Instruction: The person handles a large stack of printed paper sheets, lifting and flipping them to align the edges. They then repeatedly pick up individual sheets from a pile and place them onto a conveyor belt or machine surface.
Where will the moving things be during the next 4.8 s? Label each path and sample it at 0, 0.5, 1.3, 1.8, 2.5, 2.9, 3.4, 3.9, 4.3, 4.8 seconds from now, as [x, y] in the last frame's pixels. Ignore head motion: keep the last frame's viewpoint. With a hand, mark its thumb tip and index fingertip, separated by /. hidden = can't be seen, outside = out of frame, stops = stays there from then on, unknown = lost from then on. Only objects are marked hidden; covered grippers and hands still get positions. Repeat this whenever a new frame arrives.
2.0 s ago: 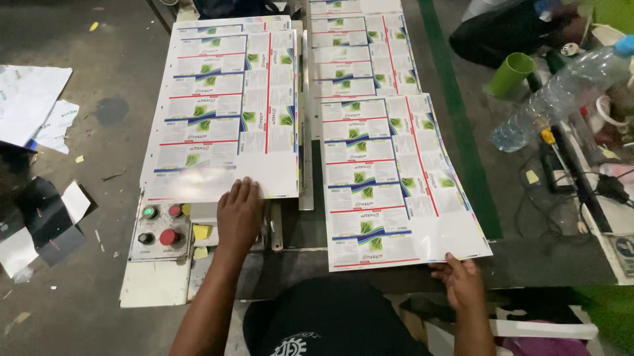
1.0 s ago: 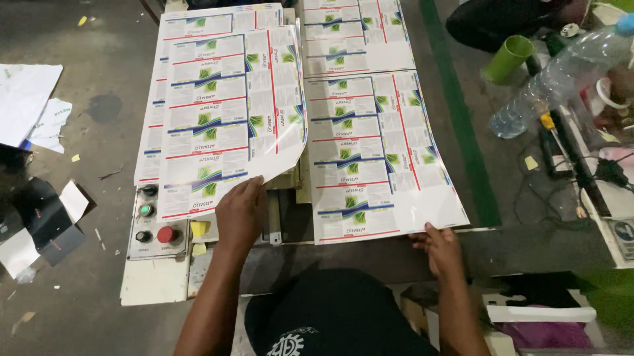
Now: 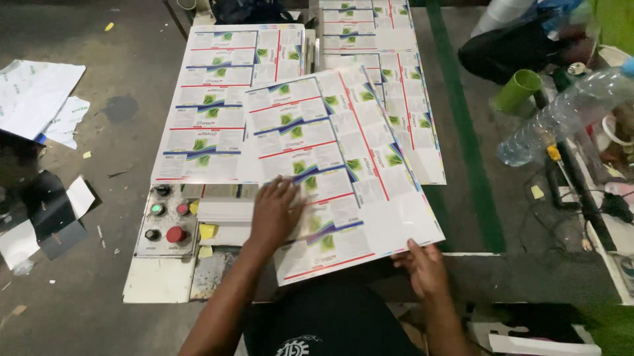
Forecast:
printed label sheet: [335, 168] [386, 174] [393, 186] [387, 167] [369, 63] stops
printed label sheet: [226, 94] [235, 108] [258, 128] [255, 137] [300, 181] [360, 178] [389, 184] [391, 189] [385, 176] [362, 60]
printed label sheet: hidden hidden [233, 44] [233, 44] [233, 44] [233, 44] [238, 112] [255, 131] [255, 136] [282, 162]
left hand: [300, 203]/[296, 187] [268, 200]/[258, 181] [275, 206]/[274, 195] [275, 212]/[275, 200] [359, 261]/[356, 242] [277, 187]/[269, 170] [261, 198]/[260, 183] [278, 204]/[277, 194] [279, 206]/[277, 196] [333, 242]/[331, 231]
right hand: [409, 242]/[402, 239] [448, 259]/[446, 253] [446, 273]/[443, 267] [437, 237]/[434, 234] [376, 244]/[370, 245] [435, 253]/[430, 247] [452, 268]/[451, 262] [452, 275]/[451, 268] [441, 246]/[440, 242] [393, 252]/[391, 239]

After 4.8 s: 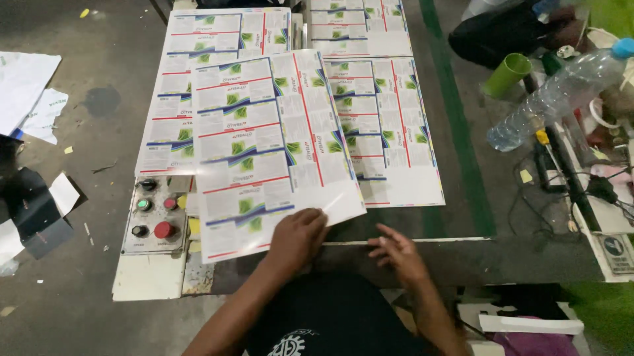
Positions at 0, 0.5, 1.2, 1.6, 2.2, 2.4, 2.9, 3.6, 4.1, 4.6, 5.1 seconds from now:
printed label sheet: [272, 148] [323, 167] [379, 170] [378, 168] [374, 155] [351, 31] stops
printed label sheet: [208, 49] [208, 49] [223, 89] [238, 100] [240, 119] [240, 130] [285, 169] [371, 161] [380, 168] [379, 163] [345, 21]
printed label sheet: hidden hidden hidden [216, 28] [216, 28] [216, 28] [216, 28] [216, 28] [228, 108] [238, 115] [239, 128]
left hand: [325, 229]/[323, 219] [301, 200]/[296, 180] [247, 185]/[247, 175] [272, 191]/[267, 184] [271, 193]/[266, 191] [274, 202]/[270, 198] [356, 246]/[353, 235] [267, 194]/[244, 162] [250, 174]/[251, 168] [263, 188]/[262, 182] [271, 201]/[269, 190]
right hand: [385, 237]/[382, 225] [402, 235]/[397, 233] [445, 253]/[444, 247] [444, 257]/[443, 251] [430, 227]/[427, 223] [432, 234]/[435, 226] [366, 233]/[359, 238] [440, 244]/[437, 242] [442, 256]/[440, 253] [433, 253]/[431, 249] [425, 233]/[427, 224]

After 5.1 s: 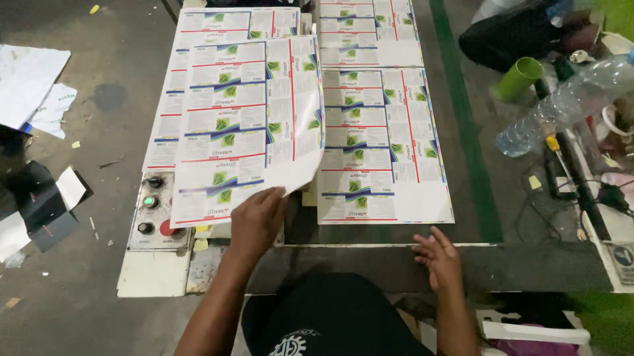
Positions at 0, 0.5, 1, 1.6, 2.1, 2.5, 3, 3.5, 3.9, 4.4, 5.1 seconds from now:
printed label sheet: [252, 127] [304, 163] [371, 163] [392, 179] [390, 176] [385, 155] [360, 25] stops
printed label sheet: [228, 26] [228, 26] [228, 26] [231, 99] [239, 108] [238, 113] [257, 146] [327, 158] [387, 163] [392, 176] [386, 152]
printed label sheet: hidden hidden hidden hidden [236, 24] [236, 24] [236, 24] [236, 24] [236, 24] [241, 116] [242, 120]
left hand: [281, 200]/[279, 189] [363, 247]/[359, 227] [285, 174]/[267, 146] [271, 168]/[270, 164] [266, 176]/[263, 169] [266, 180]/[264, 172] [319, 217]/[317, 207] [314, 196]/[311, 178] [277, 189]/[264, 158] [259, 176]/[261, 161] [267, 184]/[268, 168]
right hand: [433, 237]/[435, 227] [377, 230]/[373, 224] [439, 241]/[436, 235] [451, 252]/[454, 245] [452, 255]/[450, 250] [439, 215]/[436, 212] [399, 225]/[396, 214] [408, 213]/[403, 211] [455, 236]/[454, 231] [460, 253]/[458, 249] [448, 222]/[444, 218]

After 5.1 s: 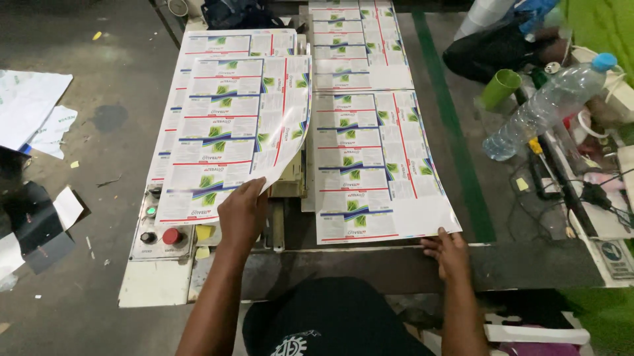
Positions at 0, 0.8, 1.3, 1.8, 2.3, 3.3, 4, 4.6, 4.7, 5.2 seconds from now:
printed label sheet: [378, 163] [357, 70] [357, 70] [357, 70] [357, 70] [357, 70] [357, 70] hidden hidden hidden
printed label sheet: [240, 133] [290, 165] [353, 178] [376, 184] [376, 177] [367, 35] stops
printed label sheet: [230, 44] [230, 44] [230, 44] [230, 44] [230, 44] [233, 113] [331, 139] [386, 165] [383, 165] [375, 144]
printed label sheet: hidden hidden hidden hidden hidden hidden [215, 100] [229, 109] stops
left hand: [265, 194]/[265, 179] [343, 249]/[341, 222] [138, 237]/[129, 239] [151, 235]/[136, 246] [146, 236]/[133, 244] [252, 175]/[251, 167] [308, 201]/[304, 184] [261, 196]/[261, 183] [257, 188]/[257, 180] [257, 179]/[257, 174]
right hand: [442, 229]/[438, 225] [367, 233]/[360, 231] [434, 240]/[431, 230] [448, 263]/[449, 257] [437, 260]/[436, 255] [400, 226]/[399, 217] [388, 222]/[385, 217] [437, 258]/[434, 254] [434, 258]/[430, 255] [422, 226]/[419, 223]

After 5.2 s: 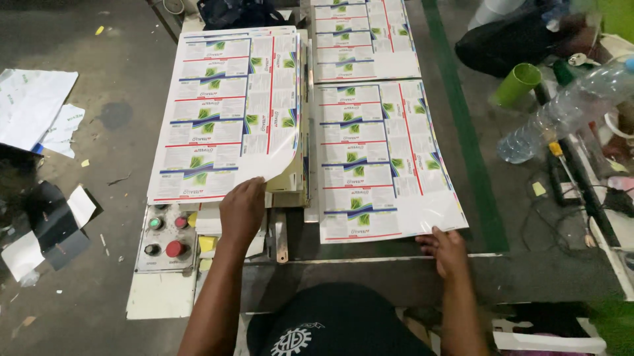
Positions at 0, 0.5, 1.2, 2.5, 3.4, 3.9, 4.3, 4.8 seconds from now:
printed label sheet: [382, 158] [366, 44] [366, 44] [366, 44] [366, 44] hidden hidden hidden
printed label sheet: [232, 115] [264, 141] [349, 176] [379, 150] [360, 34] stops
printed label sheet: hidden [203, 55] [203, 55] [247, 134] [315, 161] [387, 172] [388, 183] [382, 155]
printed label sheet: hidden hidden hidden [218, 106] [218, 106] [218, 106] [234, 119] [248, 134]
left hand: [262, 186]/[262, 181] [324, 211]/[323, 203] [285, 193]/[283, 179] [286, 197]/[286, 192] [341, 227]/[337, 204] [272, 209]/[252, 179] [257, 185]/[255, 180] [285, 197]/[283, 191]
right hand: [435, 228]/[432, 224] [393, 228]/[391, 217] [430, 238]/[426, 229] [436, 212]/[434, 209] [395, 230]/[390, 225] [451, 249]/[449, 246] [453, 263]/[451, 257] [436, 222]/[434, 221]

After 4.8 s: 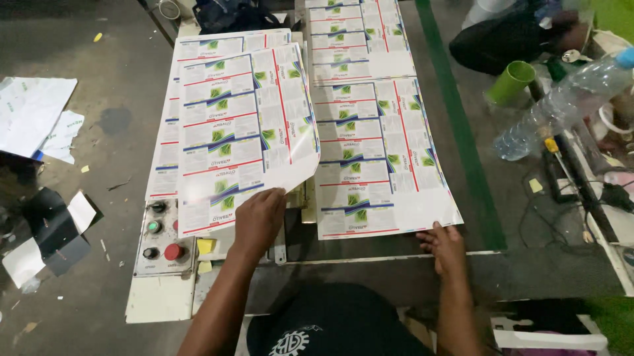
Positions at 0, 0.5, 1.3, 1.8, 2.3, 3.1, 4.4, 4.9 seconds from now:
printed label sheet: [378, 156] [350, 44] [350, 44] [350, 44] [350, 44] [350, 44] hidden hidden
printed label sheet: [246, 136] [290, 155] [393, 176] [388, 189] [380, 160] [360, 42] stops
printed label sheet: [218, 45] [218, 45] [218, 45] [236, 119] [253, 141] [304, 174] [384, 189] [378, 150]
printed label sheet: hidden hidden hidden hidden [210, 49] [210, 49] [252, 137] [252, 143]
left hand: [284, 199]/[282, 193] [350, 231]/[351, 217] [277, 210]/[256, 180] [267, 182]/[267, 174] [303, 207]/[302, 199] [362, 252]/[360, 229] [293, 206]/[292, 193] [297, 208]/[296, 197]
right hand: [436, 223]/[433, 222] [376, 235]/[370, 221] [455, 256]/[455, 251] [455, 269]/[454, 260] [434, 231]/[433, 227] [387, 234]/[382, 228] [446, 264]/[445, 259] [434, 222]/[433, 216]

